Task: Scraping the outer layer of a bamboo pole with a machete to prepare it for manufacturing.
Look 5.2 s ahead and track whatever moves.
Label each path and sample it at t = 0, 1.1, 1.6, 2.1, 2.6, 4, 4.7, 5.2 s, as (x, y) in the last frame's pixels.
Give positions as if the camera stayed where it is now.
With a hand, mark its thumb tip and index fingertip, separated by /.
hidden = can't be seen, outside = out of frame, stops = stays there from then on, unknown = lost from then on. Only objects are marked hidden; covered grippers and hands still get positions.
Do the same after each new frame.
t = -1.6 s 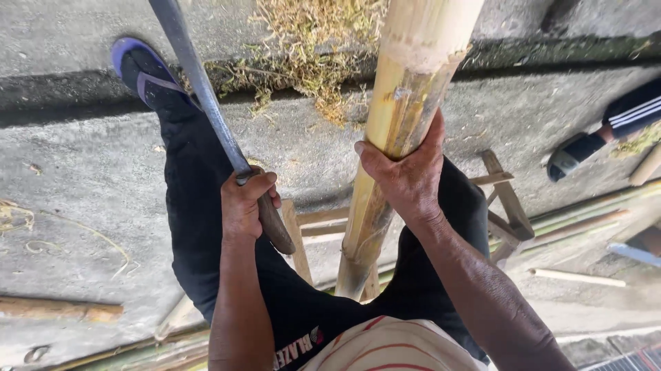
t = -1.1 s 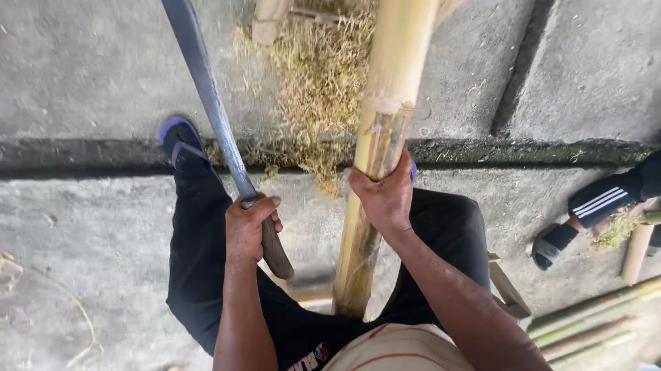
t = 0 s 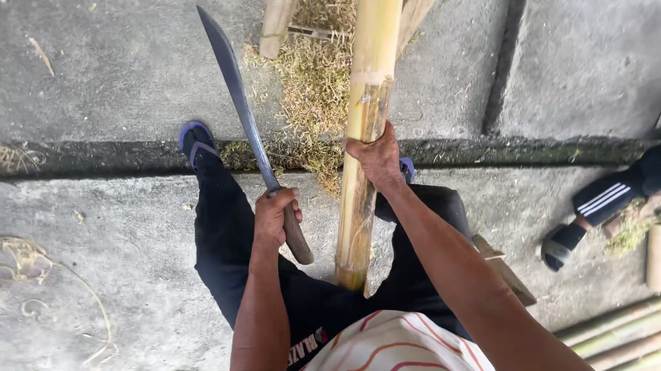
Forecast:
machete with wooden handle: (254, 139) (237, 228) (240, 242) (225, 232) (246, 234) (319, 86) (324, 77) (320, 86)
long yellow bamboo pole: (371, 93) (361, 109) stops
left hand: (295, 191)/(291, 195) (278, 243)/(278, 243) (266, 252)/(269, 251) (267, 250)/(270, 250) (273, 250)/(278, 246) (298, 97)/(275, 110) (309, 87)/(273, 92) (312, 95)/(276, 96)
right hand: (348, 145)/(367, 124) (481, 225)/(495, 204) unknown

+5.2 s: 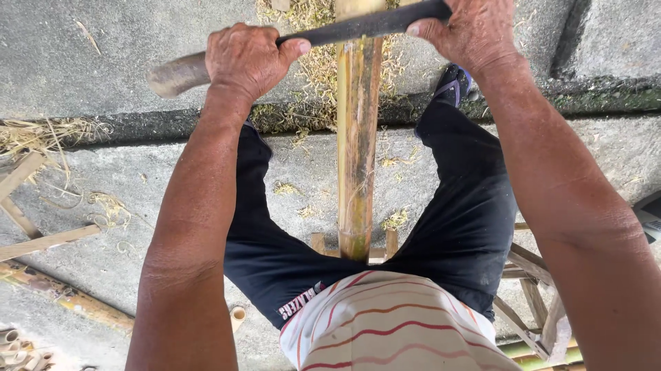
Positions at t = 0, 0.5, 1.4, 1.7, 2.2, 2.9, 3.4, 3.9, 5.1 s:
machete with wooden handle: (318, 36) (325, 136) (339, 107) (341, 21) (339, 23) (328, 133) (324, 224) (328, 43) (322, 70)
left hand: (307, 49)/(274, 56) (316, 146)/(284, 154) (323, 117)/(295, 133) (325, 34)/(296, 45) (325, 35)/(295, 43) (317, 144)/(286, 151) (311, 227)/(286, 227) (317, 60)/(280, 73) (310, 82)/(277, 96)
right hand: (411, 39)/(429, 1) (399, 135)/(431, 119) (412, 101)/(443, 87) (434, 29)/(458, 1) (433, 32)/outside (393, 136)/(424, 114) (384, 220)/(404, 202) (414, 44)/(441, 27) (405, 67)/(437, 46)

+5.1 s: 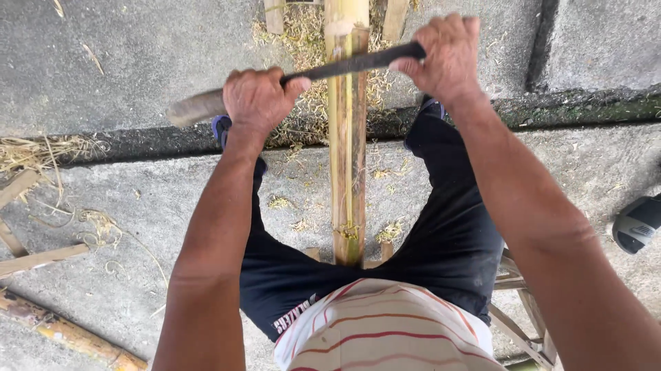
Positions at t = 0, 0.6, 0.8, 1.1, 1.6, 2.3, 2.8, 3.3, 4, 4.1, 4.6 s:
machete with wooden handle: (318, 73) (324, 206) (322, 128) (318, 39) (316, 18) (319, 147) (320, 207) (318, 29) (326, 180) (327, 213) (324, 43)
left hand: (308, 83)/(277, 97) (318, 212)/(292, 214) (317, 133)/(286, 150) (322, 45)/(285, 51) (324, 20)/(289, 36) (325, 152)/(296, 161) (325, 213)/(298, 219) (316, 36)/(280, 57) (323, 188)/(296, 197) (323, 213)/(296, 221) (319, 53)/(284, 68)
right hand: (393, 69)/(421, 52) (386, 203)/(404, 185) (391, 126)/(412, 110) (393, 52)/(415, 39) (392, 28)/(411, 21) (394, 143)/(413, 125) (391, 204)/(407, 188) (393, 36)/(417, 27) (392, 176)/(411, 160) (392, 202)/(409, 186) (398, 48)/(423, 32)

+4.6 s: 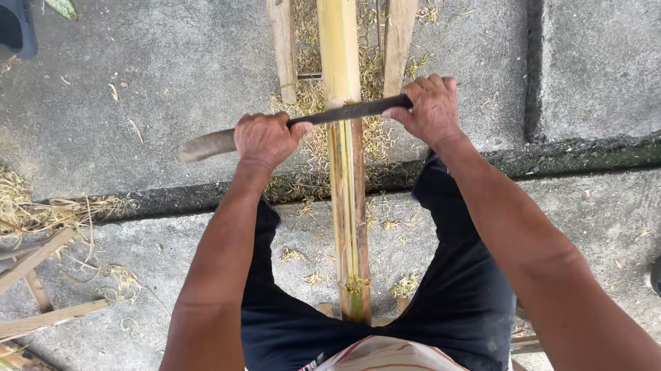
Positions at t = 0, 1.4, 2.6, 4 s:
machete with wooden handle: (318, 117) (319, 144) (317, 122) (314, 119)
left hand: (313, 127)/(284, 138) (308, 158)/(283, 172) (306, 139)/(280, 154) (312, 131)/(281, 144)
right hand: (383, 119)/(406, 105) (378, 139)/(401, 128) (380, 124)/(404, 117) (384, 121)/(408, 114)

